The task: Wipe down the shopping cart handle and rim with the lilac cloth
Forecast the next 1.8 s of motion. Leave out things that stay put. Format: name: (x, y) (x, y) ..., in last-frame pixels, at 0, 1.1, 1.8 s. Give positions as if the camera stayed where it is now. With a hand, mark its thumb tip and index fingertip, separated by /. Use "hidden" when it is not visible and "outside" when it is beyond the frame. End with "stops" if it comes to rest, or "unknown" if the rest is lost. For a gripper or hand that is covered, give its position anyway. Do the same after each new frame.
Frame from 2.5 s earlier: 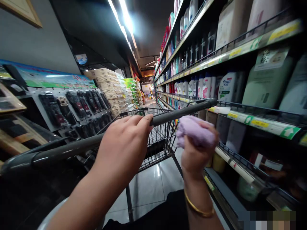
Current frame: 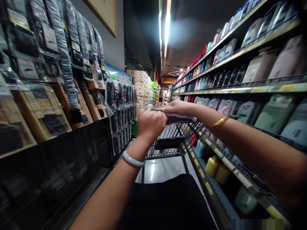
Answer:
lilac cloth: (181, 116) (190, 108) (175, 115)
right hand: (164, 111)/(170, 114) (188, 104)/(187, 107) (181, 121)/(174, 115)

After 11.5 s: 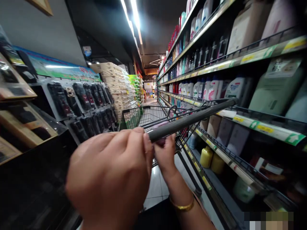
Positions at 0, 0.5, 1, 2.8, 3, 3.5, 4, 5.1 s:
lilac cloth: (163, 140) (209, 128) (163, 122) (132, 132) (141, 129) (172, 115) (172, 108) (178, 118)
dark wire shopping cart: (156, 131) (140, 146) (133, 158) hidden (139, 142) (134, 139) (131, 139) (136, 131)
left hand: (146, 138)/(141, 141) (116, 121)/(139, 139) (119, 123)/(132, 138) unknown
right hand: (153, 139)/(156, 127) (190, 137)/(198, 123) (165, 130)/(160, 126) (134, 135)/(129, 130) (142, 131)/(143, 125) (173, 118)/(172, 113) (175, 111)/(174, 106) (170, 125)/(166, 124)

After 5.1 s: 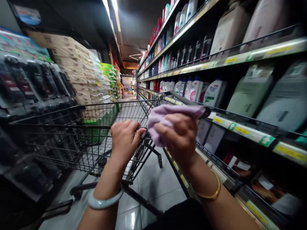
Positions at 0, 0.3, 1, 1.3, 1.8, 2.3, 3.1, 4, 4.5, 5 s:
lilac cloth: (166, 121) (151, 137) (158, 131) (165, 129) (165, 133) (166, 136) (168, 138) (168, 123) (168, 127) (171, 131)
dark wire shopping cart: (103, 139) (113, 137) (117, 135) (115, 138) (116, 139) (123, 139) (133, 137) (138, 139) (139, 139) hidden
left hand: (143, 126)/(140, 129) (148, 124)/(150, 125) (150, 125)/(155, 118) (126, 122)/(126, 119) (136, 123)/(137, 119) (143, 124)/(145, 118) (152, 129)/(149, 119) (146, 136)/(141, 129) (144, 136)/(139, 129) unknown
right hand: (155, 132)/(150, 131) (151, 137)/(146, 135) (160, 132)/(155, 127) (163, 134)/(158, 129) (164, 135)/(161, 132) (166, 138)/(163, 135) (167, 139)/(165, 136) (168, 126)/(167, 121) (167, 130)/(165, 126) (168, 133)/(167, 130)

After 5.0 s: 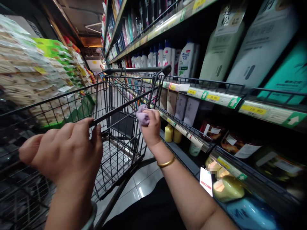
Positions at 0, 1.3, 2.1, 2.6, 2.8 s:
lilac cloth: (143, 115) (128, 129) (144, 123) (134, 124) (118, 132)
dark wire shopping cart: hidden (72, 156) (74, 156) (78, 147) (82, 144)
right hand: (139, 119)/(138, 115) (130, 130)/(129, 129) (143, 123)/(142, 121) (134, 129)/(129, 123) (120, 135)/(114, 131)

